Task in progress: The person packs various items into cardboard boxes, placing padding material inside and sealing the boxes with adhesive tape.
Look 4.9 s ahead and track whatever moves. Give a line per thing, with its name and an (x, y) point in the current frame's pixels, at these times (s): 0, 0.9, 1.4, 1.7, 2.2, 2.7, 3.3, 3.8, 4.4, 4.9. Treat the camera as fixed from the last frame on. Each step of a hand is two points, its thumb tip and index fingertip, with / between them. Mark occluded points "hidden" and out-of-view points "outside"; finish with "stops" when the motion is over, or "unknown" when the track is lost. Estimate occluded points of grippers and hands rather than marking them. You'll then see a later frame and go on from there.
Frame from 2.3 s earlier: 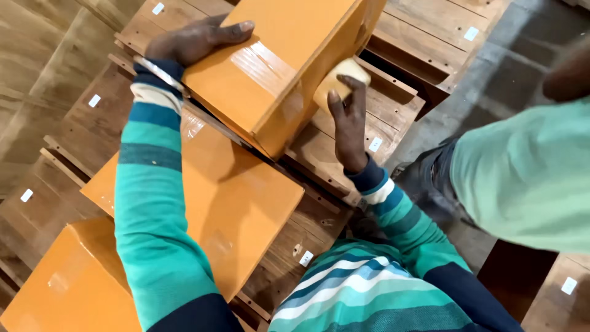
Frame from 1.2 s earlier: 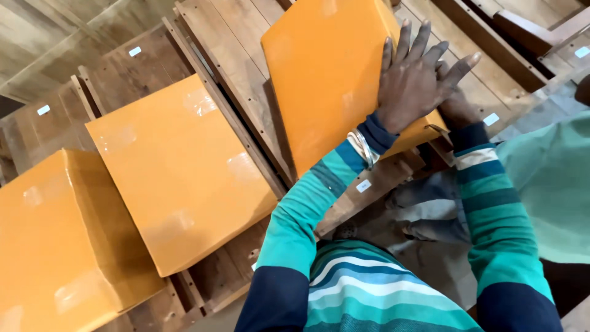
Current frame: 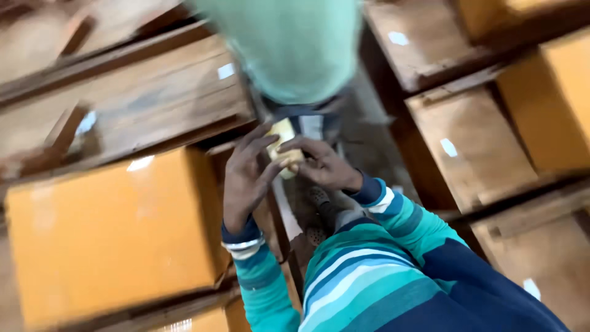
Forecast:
roll of clear packing tape: (284, 148) (462, 202) (467, 216) (443, 231) (438, 239) (431, 215) (429, 217) (398, 240) (422, 228) (460, 253)
left hand: (286, 163)/(278, 138) (449, 191)/(455, 190) (444, 216)/(445, 202) (419, 233)/(424, 223) (448, 239)/(435, 202) (451, 224)/(442, 185) (456, 220)/(473, 200) (461, 219)/(463, 220) (476, 205)/(477, 209) (517, 216)/(514, 218)
right hand: (292, 165)/(282, 148) (466, 194)/(472, 176) (468, 221)/(465, 218) (463, 261)/(469, 254) (458, 237)/(460, 233) (465, 217)/(461, 207) (457, 229)/(442, 207) (414, 250)/(417, 219) outside outside

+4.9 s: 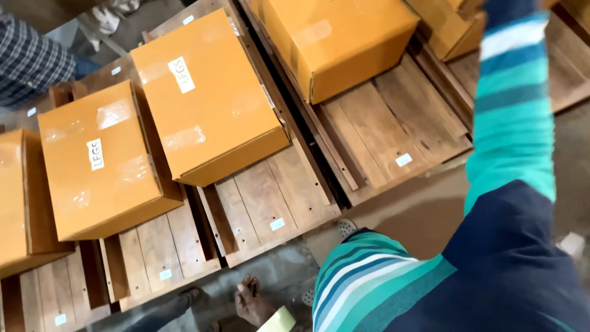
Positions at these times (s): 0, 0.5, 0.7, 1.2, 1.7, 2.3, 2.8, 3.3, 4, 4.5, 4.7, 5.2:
roll of clear packing tape: (277, 322) (302, 293) (305, 311) (297, 319) (297, 320) outside outside outside outside outside outside outside
orange cardboard box marked 426: (461, 14) outside (362, 31) (312, 54) (256, 87) (298, 120) (328, 143) stops
left hand: (248, 257)/(255, 251) (272, 248)/(279, 244) (271, 268)/(277, 263) (265, 277)/(272, 272) (266, 277)/(271, 273) (285, 293)/(290, 287) (287, 295)/(293, 292) (281, 297)/(289, 295) (268, 300)/(276, 296) (270, 307)/(276, 306) (271, 306)/(276, 304) (267, 311)/(274, 308)
right hand: outside outside (370, 66)/(378, 48) (287, 139)/(286, 123) (329, 152)/(297, 121) unknown

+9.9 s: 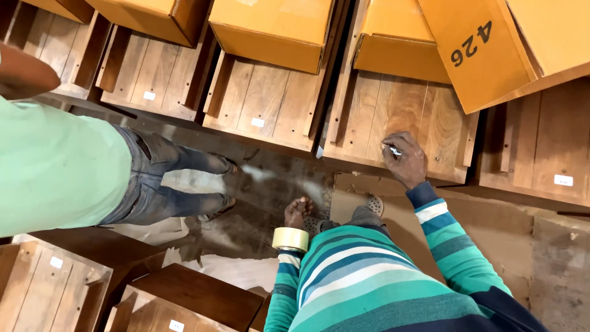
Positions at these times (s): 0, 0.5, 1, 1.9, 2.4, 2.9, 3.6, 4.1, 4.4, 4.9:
right hand: (384, 146)/(385, 143) (385, 147)/(387, 144) (389, 151)/(390, 148) (400, 146)/(400, 144) stops

